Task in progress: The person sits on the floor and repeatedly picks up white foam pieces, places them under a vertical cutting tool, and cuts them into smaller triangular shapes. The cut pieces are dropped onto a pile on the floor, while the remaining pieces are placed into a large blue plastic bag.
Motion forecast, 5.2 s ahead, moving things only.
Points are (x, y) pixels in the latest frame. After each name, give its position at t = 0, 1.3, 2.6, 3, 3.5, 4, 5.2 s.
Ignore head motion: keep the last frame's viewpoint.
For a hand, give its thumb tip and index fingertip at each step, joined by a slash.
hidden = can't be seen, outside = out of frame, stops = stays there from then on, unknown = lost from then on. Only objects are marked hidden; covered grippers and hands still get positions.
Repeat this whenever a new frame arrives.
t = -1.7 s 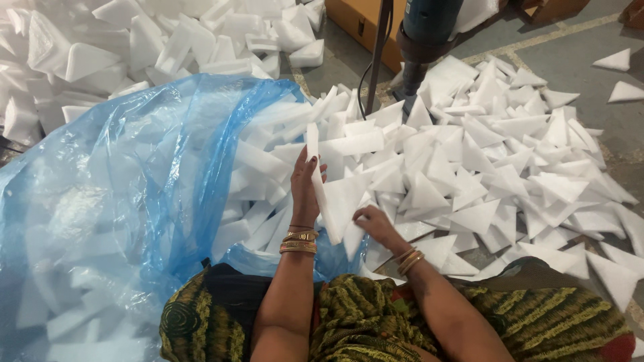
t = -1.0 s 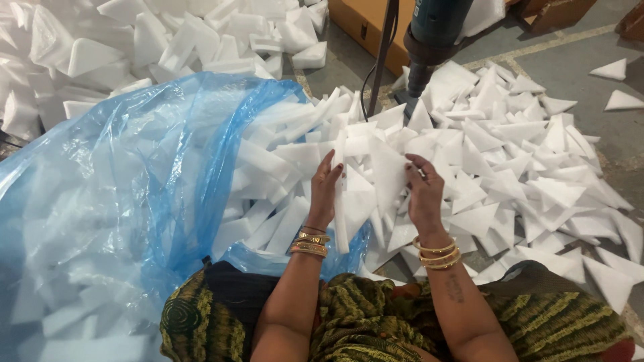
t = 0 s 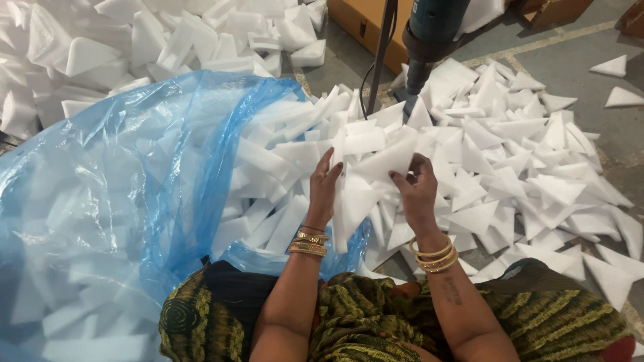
white foam strip with triangular side: (349, 199) (358, 205) (363, 209) (364, 209) (366, 208) (370, 212) (400, 196)
white foam triangle: (390, 163) (370, 177) (375, 177) (375, 178) (383, 170) (387, 173) hidden
left hand: (342, 167)/(336, 148) (348, 166)/(351, 152) (355, 169)/(356, 156) (356, 170)/(355, 155) (370, 181)/(358, 138) (377, 190)/(362, 138) (382, 154)/(389, 138)
right hand: (390, 175)/(403, 158) (386, 185)/(381, 170) (388, 183)/(384, 166) (387, 182)/(384, 165) (397, 180)/(395, 155) (404, 184)/(405, 156) (417, 165)/(416, 144)

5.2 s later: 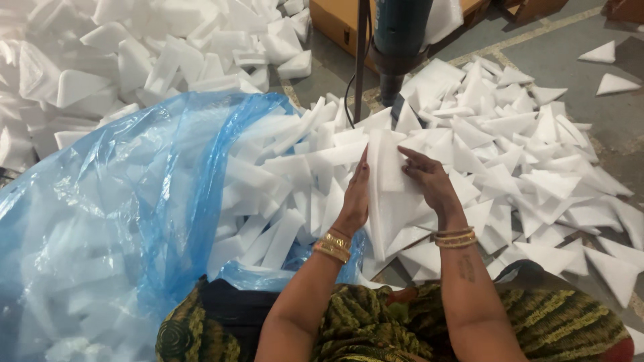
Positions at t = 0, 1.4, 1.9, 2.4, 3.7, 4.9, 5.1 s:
white foam strip with triangular side: (387, 203) (367, 228) (360, 237) (361, 240) (376, 258) (372, 227) (360, 223)
left hand: (365, 163)/(371, 146) (350, 197)/(349, 176) (355, 209)/(347, 184) (364, 214)/(356, 185) (354, 210)/(365, 207) (359, 218)/(356, 197) (356, 215)/(357, 203)
right hand: (403, 170)/(400, 149) (377, 196)/(373, 174) (370, 208)/(366, 180) (372, 208)/(370, 178) (382, 184)/(367, 184) (416, 174)/(402, 166) (418, 174)/(408, 165)

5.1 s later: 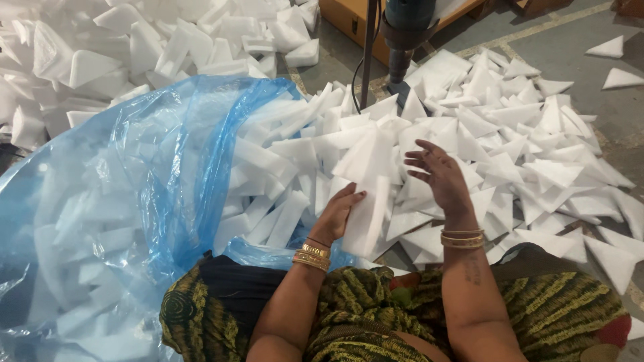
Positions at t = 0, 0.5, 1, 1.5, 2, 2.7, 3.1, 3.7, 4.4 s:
white foam strip with triangular side: (366, 203) (373, 198) (379, 184) (381, 198) (384, 202) (384, 199) (383, 154) (381, 148) (366, 200)
left hand: (363, 194)/(363, 184) (374, 200)/(389, 198) (373, 190)/(352, 156) (379, 198)/(374, 165) (381, 206)/(376, 170) (380, 201)/(376, 165) (378, 150)/(378, 119) (378, 141)/(378, 113) (367, 193)/(365, 160)
right hand: (426, 154)/(416, 147) (418, 152)/(410, 135) (425, 149)/(430, 135) (395, 161)/(384, 152) (395, 164)/(382, 157) (395, 158)/(379, 154) (400, 113)/(386, 108) (396, 108)/(383, 103) (377, 160)/(363, 146)

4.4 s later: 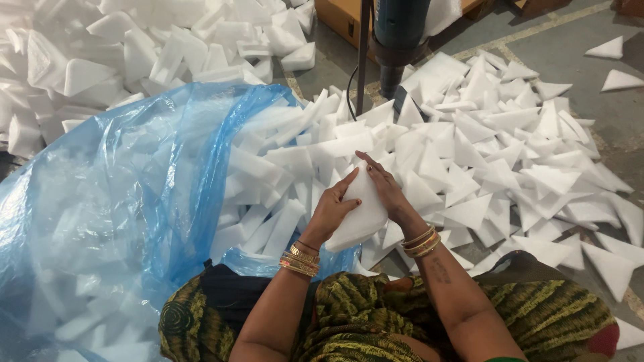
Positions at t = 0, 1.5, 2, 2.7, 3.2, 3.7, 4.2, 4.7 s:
white foam strip with triangular side: (360, 209) (329, 174) (356, 188) (362, 190) (367, 139) (369, 148) (357, 185) (347, 194)
left hand: (361, 202)/(358, 169) (320, 179)/(307, 148) (354, 199)/(344, 159) (361, 198)/(353, 159) (364, 141)/(359, 106) (367, 153)/(363, 117) (359, 191)/(354, 151) (349, 200)/(343, 159)
right hand: (370, 169)/(357, 155) (355, 197)/(348, 171) (380, 166)/(372, 149) (389, 161)/(373, 150) (410, 106)/(378, 106) (392, 126)/(381, 114) (378, 166)/(370, 147) (369, 173)/(360, 154)

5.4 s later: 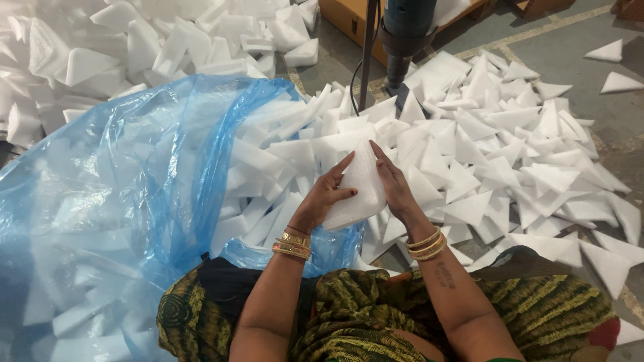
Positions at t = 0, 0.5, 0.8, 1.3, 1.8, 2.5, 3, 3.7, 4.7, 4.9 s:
white foam strip with triangular side: (358, 187) (364, 199) (364, 201) (363, 204) (365, 205) (365, 205) (368, 197) (378, 183) (372, 199) (370, 188)
left hand: (358, 194)/(354, 154) (365, 205)/(367, 163) (366, 209)/(369, 165) (367, 212)/(367, 165) (367, 209)/(371, 167) (369, 209)/(372, 166) (372, 197)/(367, 153) (384, 179)/(384, 139) (375, 207)/(372, 163) (364, 185)/(352, 155)
right hand: (379, 162)/(371, 144) (381, 163)/(375, 145) (383, 162)/(373, 149) (379, 165)/(369, 154) (386, 162)/(376, 166) (398, 157)/(378, 165) (409, 148)/(381, 156) (402, 137)/(381, 137) (381, 167)/(373, 157) (391, 165)/(386, 151)

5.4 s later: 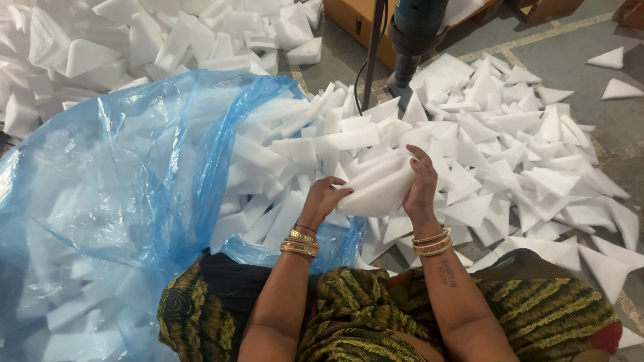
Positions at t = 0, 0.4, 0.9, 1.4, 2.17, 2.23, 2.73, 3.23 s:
left hand: (350, 191)/(342, 184) (348, 190)/(345, 181) (346, 183)/(342, 175) (345, 181)/(339, 174) (351, 177)/(348, 176) (350, 175)/(347, 174) (355, 200)/(351, 186) (163, 118)/(201, 115)
right hand: (413, 164)/(409, 147) (422, 162)/(417, 147) (423, 162)/(417, 150) (419, 163)/(415, 151) (419, 163)/(414, 152) (419, 163)/(414, 152) (416, 165)/(413, 160) (424, 165)/(416, 164)

